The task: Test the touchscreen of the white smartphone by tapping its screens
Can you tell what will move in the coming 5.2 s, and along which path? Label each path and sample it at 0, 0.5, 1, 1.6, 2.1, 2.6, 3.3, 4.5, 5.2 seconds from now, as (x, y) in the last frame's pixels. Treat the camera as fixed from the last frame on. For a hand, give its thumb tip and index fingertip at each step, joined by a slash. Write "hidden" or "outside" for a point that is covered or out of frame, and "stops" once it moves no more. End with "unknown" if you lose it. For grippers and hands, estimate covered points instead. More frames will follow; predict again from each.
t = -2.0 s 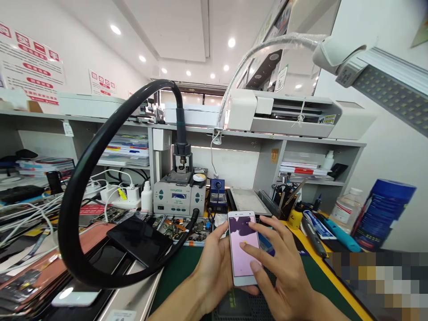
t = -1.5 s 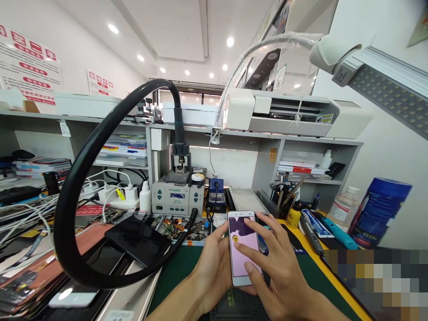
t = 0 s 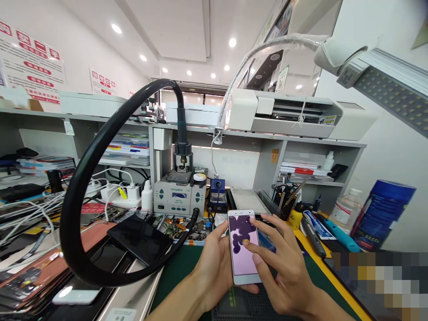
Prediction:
white smartphone: (245, 247) (243, 245) (244, 245) (242, 242) (237, 236) (243, 241) (248, 237) (238, 230) (240, 235)
left hand: (231, 220)/(258, 234) (228, 218)/(256, 231) (229, 218)/(258, 232) (226, 215)/(254, 230) (225, 209)/(249, 224) (226, 214)/(251, 230) (239, 218)/(253, 227) (227, 211)/(246, 223) (229, 215)/(246, 226)
right hand: (262, 256)/(248, 248) (265, 256)/(252, 251) (266, 246)/(253, 234) (271, 250)/(255, 245) (257, 240)/(249, 219) (259, 273)/(236, 225) (264, 267)/(243, 232) (258, 258)/(246, 250) (250, 261)/(235, 250)

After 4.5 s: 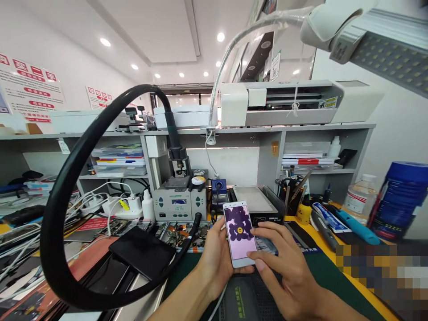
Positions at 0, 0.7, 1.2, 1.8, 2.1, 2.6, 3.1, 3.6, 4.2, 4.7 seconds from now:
right hand: (264, 264)/(250, 257) (256, 268)/(238, 257) (257, 269)/(240, 262) (261, 269)/(245, 267) (260, 270)/(242, 265) (263, 254)/(249, 249) (263, 249)/(249, 242) (267, 248)/(259, 251) (260, 272)/(243, 264) (266, 263)/(250, 258)

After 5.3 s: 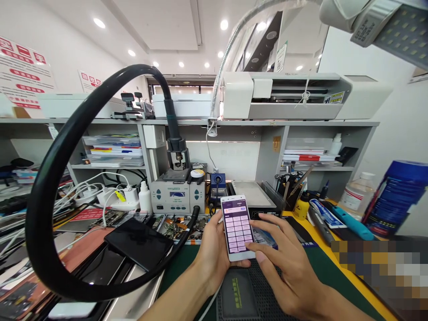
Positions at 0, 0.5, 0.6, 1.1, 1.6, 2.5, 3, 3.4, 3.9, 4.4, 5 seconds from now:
white smartphone: (238, 228) (244, 232) (243, 232) (241, 231) (249, 239) stops
left hand: (224, 209)/(248, 217) (230, 210)/(251, 221) (229, 210)/(252, 221) (227, 208)/(251, 220) (236, 214)/(261, 231) (236, 214)/(259, 228) (237, 214)/(260, 228) (239, 217)/(259, 230) (239, 218)/(258, 232) (243, 221)/(259, 232) (240, 218)/(256, 231)
right hand: (264, 255)/(249, 247) (267, 245)/(254, 232) (270, 239)/(256, 228) (269, 236)/(254, 225) (263, 261)/(241, 231) (250, 251)/(238, 227) (254, 256)/(240, 229) (255, 258)/(240, 229) (255, 259)/(242, 229) (255, 259)/(243, 231) (256, 262)/(243, 231)

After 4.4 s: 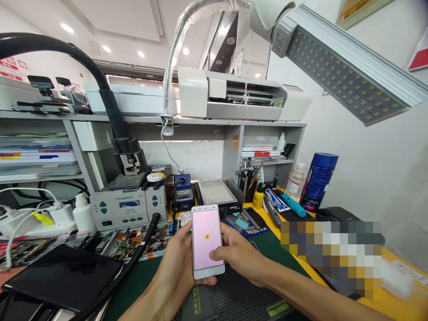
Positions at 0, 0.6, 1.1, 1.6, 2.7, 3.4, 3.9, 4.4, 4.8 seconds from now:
white smartphone: (208, 241) (207, 241) (207, 240) (209, 239) (211, 244) stops
left hand: (201, 221)/(219, 229) (198, 220)/(216, 229) (201, 220)/(218, 228) (190, 215)/(224, 227) (195, 220)/(222, 226) (195, 220)/(222, 226) (193, 219)/(221, 227) (195, 220)/(224, 231) (192, 218)/(223, 229)
right hand: (212, 259)/(203, 232) (212, 262)/(202, 232) (222, 263)/(201, 229) (217, 249)/(201, 231) (208, 243)/(202, 238) (209, 243)/(205, 240) (206, 236)/(204, 236) (220, 212)/(205, 225) (210, 245)/(203, 236)

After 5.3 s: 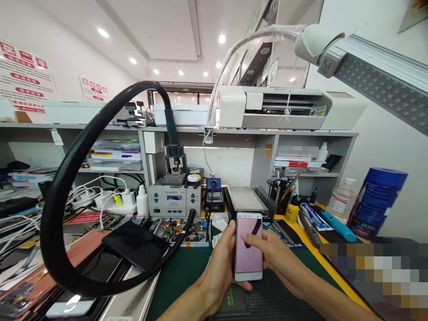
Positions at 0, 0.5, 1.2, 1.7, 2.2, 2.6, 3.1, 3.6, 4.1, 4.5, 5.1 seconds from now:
left hand: (233, 220)/(259, 235) (236, 219)/(265, 238) (225, 214)/(256, 234) (232, 218)/(262, 239) (232, 219)/(263, 241) (228, 215)/(260, 234) (233, 219)/(264, 240) (227, 215)/(258, 234) (231, 217)/(263, 238) (227, 215)/(259, 234) (227, 215)/(257, 235)
right hand: (241, 230)/(239, 239) (256, 214)/(239, 235) (245, 244)/(238, 237) (245, 228)/(243, 242) (258, 211)/(238, 227) (244, 243)/(242, 239) (260, 210)/(241, 228) (250, 232)/(241, 233) (256, 215)/(243, 232) (255, 220)/(241, 228) (256, 216)/(239, 226)

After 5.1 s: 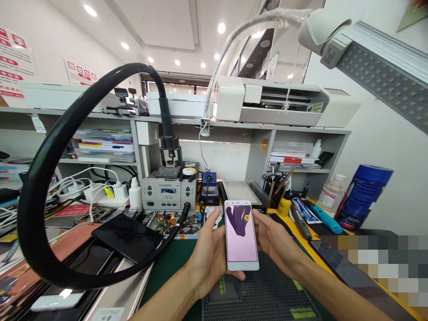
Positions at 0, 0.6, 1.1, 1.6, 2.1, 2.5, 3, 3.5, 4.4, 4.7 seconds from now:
left hand: (222, 208)/(251, 227) (222, 208)/(252, 225) (219, 206)/(250, 224) (227, 213)/(255, 224) (229, 213)/(258, 227) (219, 208)/(251, 223) (218, 205)/(250, 220) (219, 206)/(250, 220) (219, 207)/(251, 222) (223, 209)/(253, 224)
right hand: (250, 208)/(233, 219) (237, 231)/(235, 230) (251, 213)/(234, 222) (233, 228)/(236, 229) (250, 213)/(241, 233) (239, 227)/(235, 226) (250, 214)/(235, 220) (238, 228)/(233, 225) (244, 224)/(235, 222) (234, 232)/(235, 227)

